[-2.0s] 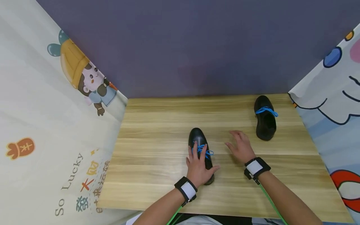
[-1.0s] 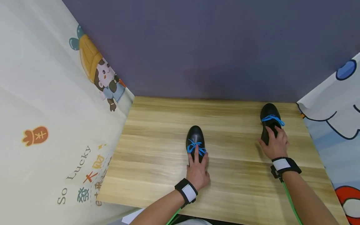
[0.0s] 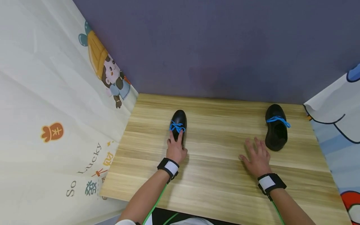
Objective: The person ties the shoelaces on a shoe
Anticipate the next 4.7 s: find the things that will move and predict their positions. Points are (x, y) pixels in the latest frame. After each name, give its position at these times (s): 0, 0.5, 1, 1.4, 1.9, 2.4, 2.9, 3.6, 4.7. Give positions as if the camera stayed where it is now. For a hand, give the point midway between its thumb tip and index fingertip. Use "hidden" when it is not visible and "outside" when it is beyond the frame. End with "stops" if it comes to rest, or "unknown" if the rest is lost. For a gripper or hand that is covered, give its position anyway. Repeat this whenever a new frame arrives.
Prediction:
black shoe with blue laces: (178, 128) (168, 120) (165, 116) (166, 112) (166, 111) (165, 111) (165, 112) stops
black shoe with blue laces: (276, 127) (276, 127) (276, 127) (276, 127) (279, 116) (278, 117) (280, 117) (281, 119) (283, 120)
left hand: (184, 139) (175, 129) (171, 124) (172, 120) (171, 119) (169, 125) (168, 126) stops
right hand: (247, 149) (243, 150) (245, 145) (262, 131) (275, 126) (280, 131) (284, 134) stops

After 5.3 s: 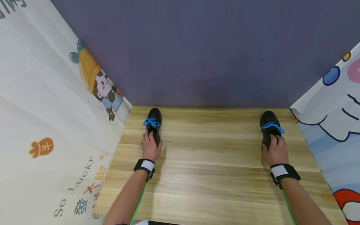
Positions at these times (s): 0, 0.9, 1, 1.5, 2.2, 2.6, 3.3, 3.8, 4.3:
left hand: (157, 137) (154, 129) (154, 129) (147, 128) (144, 120) (145, 121) (155, 129) (171, 131) (173, 128)
right hand: (272, 141) (269, 128) (270, 128) (287, 129) (282, 121) (280, 124) (265, 134) unknown

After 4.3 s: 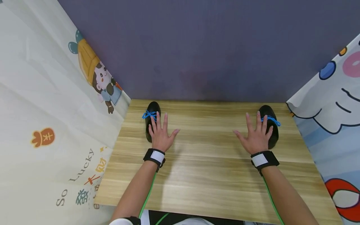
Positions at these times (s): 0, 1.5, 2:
left hand: (173, 121) (161, 133) unknown
right hand: (245, 122) (268, 138) unknown

